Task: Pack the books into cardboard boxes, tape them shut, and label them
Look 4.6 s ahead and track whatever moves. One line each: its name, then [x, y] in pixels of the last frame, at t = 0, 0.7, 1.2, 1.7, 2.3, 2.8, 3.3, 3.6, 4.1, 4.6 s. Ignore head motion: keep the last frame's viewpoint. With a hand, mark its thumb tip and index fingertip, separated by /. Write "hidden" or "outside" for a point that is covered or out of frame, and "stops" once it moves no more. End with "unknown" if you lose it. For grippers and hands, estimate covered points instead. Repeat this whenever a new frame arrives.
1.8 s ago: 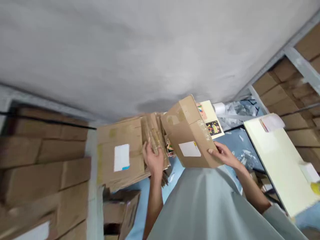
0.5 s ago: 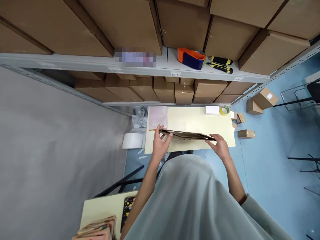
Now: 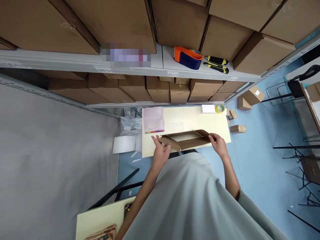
brown cardboard box: [186, 140] [200, 132] [203, 133] [202, 132] [201, 132] [200, 134] [200, 132] [199, 132] [204, 130] [207, 125]
left hand: [170, 142]/[153, 133] [183, 141]/[181, 134] [188, 146]/[188, 136] [189, 143]/[189, 134] [189, 144]/[189, 135] [193, 146]/[187, 136] [187, 137]/[186, 129] [187, 134]/[185, 129] [193, 129]/[190, 127] [195, 122]/[192, 120]
right hand: [210, 135]/[208, 135] [217, 133]/[215, 135] [218, 135]/[216, 129] [218, 129]/[217, 122] [214, 117]/[212, 114] [215, 127]/[212, 120] [213, 131]/[211, 127] [212, 129]/[211, 127] [216, 127]/[216, 126] [218, 122]/[219, 121]

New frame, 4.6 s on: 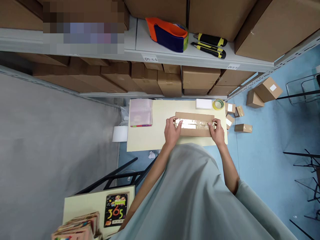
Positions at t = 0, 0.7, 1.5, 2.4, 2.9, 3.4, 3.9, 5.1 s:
brown cardboard box: [194, 125] [194, 129] [201, 129] [189, 130] stops
orange and blue tape dispenser: [167, 35] [167, 35] [167, 35] [167, 35] [167, 35] [167, 35] [165, 34] [196, 128]
right hand: [209, 123]/[211, 121] [207, 125]/[209, 123] [216, 125]/[218, 123] [203, 126]/[205, 124] [203, 127]/[204, 124] [176, 57]/[181, 48] [159, 44]/[169, 40] [199, 134]/[202, 133]

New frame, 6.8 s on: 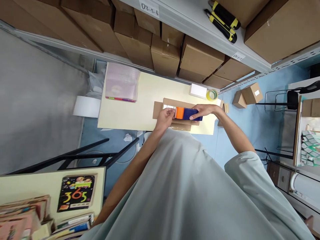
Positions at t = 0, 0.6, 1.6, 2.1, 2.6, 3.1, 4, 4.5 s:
brown cardboard box: [178, 118] [178, 118] [177, 115] [180, 117] [183, 117] [186, 115] stops
orange and blue tape dispenser: [189, 114] [191, 114] [188, 114] [190, 115] [201, 117] [221, 118] [216, 117] [217, 115]
left hand: [176, 111]/[175, 112] [150, 107]/[149, 108] [164, 111]/[161, 110] [181, 127]/[170, 99] [181, 127]/[174, 101] [182, 126]/[174, 101] [185, 124]/[175, 102] [183, 126]/[176, 103]
right hand: [190, 121]/[194, 119] [192, 121]/[198, 122] [186, 120]/[195, 120] [188, 121]/[197, 121] [200, 122]/[206, 124] [218, 122]/[223, 123] [211, 121]/[219, 123] [215, 119]/[216, 117]

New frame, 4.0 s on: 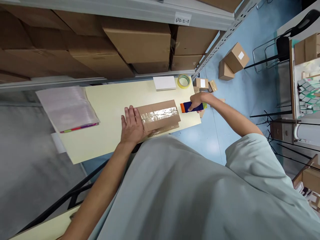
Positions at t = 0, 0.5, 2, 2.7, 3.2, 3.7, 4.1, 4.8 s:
orange and blue tape dispenser: [193, 107] [195, 103] outside outside stops
left hand: [159, 128]/[136, 108] [159, 130]/[139, 109] [153, 129]/[139, 110] [158, 129]/[138, 108] [159, 130]/[139, 107] [155, 128]/[157, 112] [158, 129]/[157, 113] [157, 128]/[150, 113]
right hand: [187, 115]/[197, 112] [192, 109]/[195, 105] outside [165, 121]/[165, 109] [163, 114]/[176, 102] [172, 107]/[176, 100] [161, 119]/[164, 106] [167, 120]/[168, 109]

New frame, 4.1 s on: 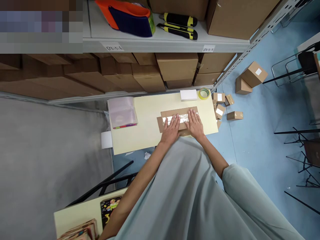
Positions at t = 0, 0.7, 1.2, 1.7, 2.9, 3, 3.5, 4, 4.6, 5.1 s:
brown cardboard box: [179, 121] [179, 120] [179, 119] [178, 119] [178, 120] [177, 120] [178, 120] [178, 121] [171, 120] [171, 122]
left hand: [180, 131]/[181, 117] [180, 129]/[175, 117] [168, 118]/[165, 115] [170, 117]/[158, 113] [168, 113]/[161, 116] [170, 113]/[161, 115] [169, 121]/[162, 115] [173, 131]/[163, 118] [147, 127]/[152, 126] [158, 134]/[157, 130]
right hand: [184, 122]/[187, 112] [188, 123]/[190, 114] [191, 114]/[195, 111] [186, 114]/[196, 109] [187, 111]/[194, 112] [186, 111]/[194, 112] [194, 116]/[194, 112] [193, 118]/[195, 113] [193, 121]/[193, 120] [188, 129]/[189, 127]

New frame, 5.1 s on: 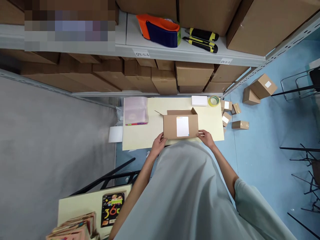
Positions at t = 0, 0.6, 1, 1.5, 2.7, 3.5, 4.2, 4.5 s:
brown cardboard box: [181, 125] [181, 122] [182, 125] [182, 127] [183, 129] [181, 122] [176, 118] [169, 120]
left hand: [167, 136]/[166, 131] [159, 126]/[163, 126] [157, 130]/[157, 129] [158, 137]/[153, 127] [172, 142]/[166, 129] [170, 136]/[162, 122] [167, 136]/[158, 118] [161, 139]/[153, 121]
right hand: [196, 133]/[197, 132] [199, 125]/[201, 121] [201, 129]/[201, 128] [210, 127]/[209, 121] [197, 137]/[199, 122] [193, 119]/[197, 106] [196, 111]/[197, 102] [187, 112]/[189, 105]

